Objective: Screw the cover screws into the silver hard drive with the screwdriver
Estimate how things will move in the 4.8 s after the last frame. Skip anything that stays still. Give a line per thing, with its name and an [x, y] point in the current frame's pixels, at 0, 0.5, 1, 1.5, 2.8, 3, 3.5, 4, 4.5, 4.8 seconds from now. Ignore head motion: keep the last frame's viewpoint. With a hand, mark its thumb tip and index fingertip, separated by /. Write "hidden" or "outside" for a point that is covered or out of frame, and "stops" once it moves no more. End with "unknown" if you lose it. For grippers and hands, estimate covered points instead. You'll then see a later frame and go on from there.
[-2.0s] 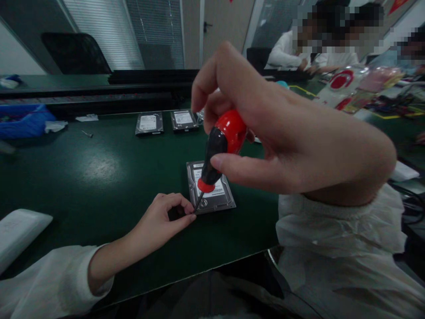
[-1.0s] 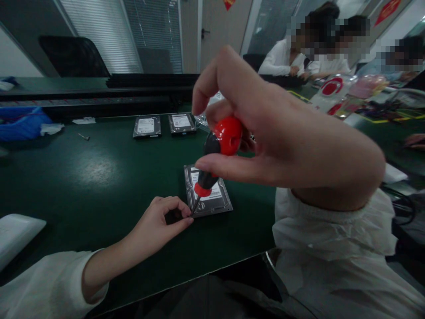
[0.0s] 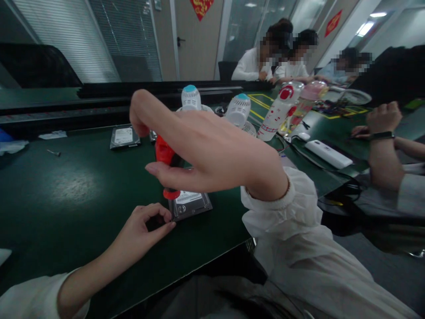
red and black screwdriver: [167, 167] [175, 173] [177, 177] [183, 175] [179, 166] [178, 165] [177, 163] [176, 161] [176, 164] [176, 165]
right hand: [148, 166]/[140, 140] [154, 163]/[150, 141] [160, 168]/[172, 151] [173, 167]/[181, 149] [169, 178]/[173, 153] [177, 174]/[170, 151] [178, 172]/[169, 149] [172, 174]/[167, 145] [166, 173]/[169, 154] [163, 174]/[173, 154]

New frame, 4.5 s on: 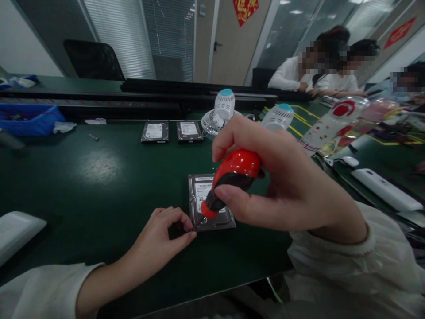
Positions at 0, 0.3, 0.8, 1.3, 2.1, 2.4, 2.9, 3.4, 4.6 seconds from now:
red and black screwdriver: [226, 183] [227, 184] [230, 183] [231, 187] [234, 196] [239, 193] [237, 190] [231, 181] [226, 176]
right hand: [214, 192]/[218, 169] [211, 193]/[224, 170] [215, 193]/[225, 165] [220, 198]/[224, 170] [224, 205]/[219, 171] [225, 195]/[230, 173] [226, 204]/[229, 172] [228, 187]/[225, 154] [214, 184]/[216, 158]

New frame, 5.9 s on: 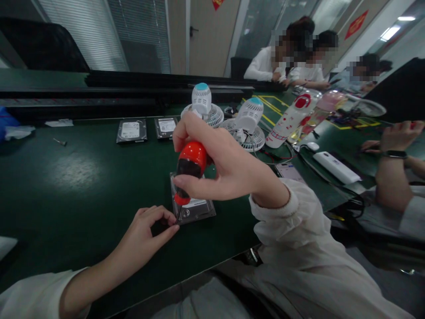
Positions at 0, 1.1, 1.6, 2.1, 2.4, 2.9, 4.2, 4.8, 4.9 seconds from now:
right hand: [171, 175]/[181, 155] [176, 179]/[178, 158] [179, 176]/[182, 160] [186, 172]/[180, 157] [185, 176]/[178, 151] [178, 174]/[181, 153] [185, 181]/[180, 155] [178, 183]/[185, 162] [183, 182]/[183, 163]

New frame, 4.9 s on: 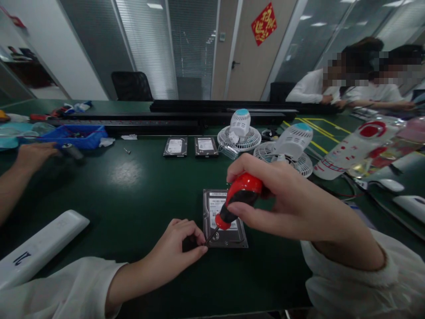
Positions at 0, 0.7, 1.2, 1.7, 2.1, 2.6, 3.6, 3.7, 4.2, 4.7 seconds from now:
red and black screwdriver: [236, 201] [238, 200] [239, 203] [240, 203] [237, 200] [240, 201] [241, 203] [242, 204] [245, 207] [242, 204]
right hand: [227, 209]/[228, 189] [232, 206]/[229, 184] [237, 207]/[228, 181] [232, 208]/[230, 186] [238, 203]/[226, 178] [234, 209]/[233, 191] [236, 212]/[230, 188] [234, 210]/[231, 189] [240, 210]/[232, 190] [242, 212]/[231, 182]

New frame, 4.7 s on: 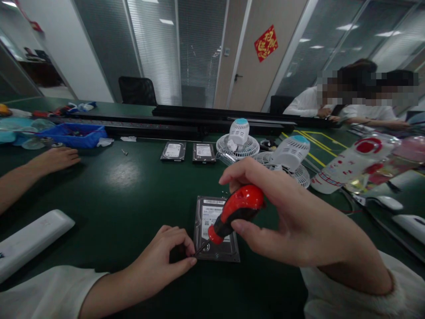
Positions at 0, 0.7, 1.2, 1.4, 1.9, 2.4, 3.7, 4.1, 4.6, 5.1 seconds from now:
red and black screwdriver: [232, 214] [229, 214] [225, 213] [227, 211] [229, 214] [230, 213] [229, 216] [229, 213] [227, 206] [227, 208]
right hand: [231, 222]/[222, 189] [224, 217]/[221, 191] [223, 216]/[219, 191] [216, 207]/[224, 194] [226, 213]/[219, 190] [217, 217]/[223, 193] [218, 218]/[218, 199] [221, 221]/[219, 193] [214, 210]/[225, 189] [220, 214]/[220, 189]

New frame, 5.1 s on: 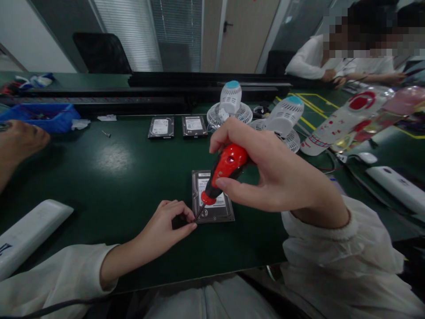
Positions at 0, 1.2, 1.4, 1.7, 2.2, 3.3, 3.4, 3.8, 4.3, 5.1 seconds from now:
red and black screwdriver: [221, 175] [221, 179] [224, 178] [222, 176] [225, 180] [227, 183] [227, 180] [218, 178] [217, 181] [214, 178]
right hand: [214, 182]/[213, 157] [212, 185]/[213, 164] [214, 180]/[212, 161] [212, 178]/[214, 159] [218, 182]/[212, 157] [219, 193]/[216, 158] [213, 195]/[218, 157] [218, 192]/[213, 163] [207, 198]/[212, 166] [199, 190]/[209, 162]

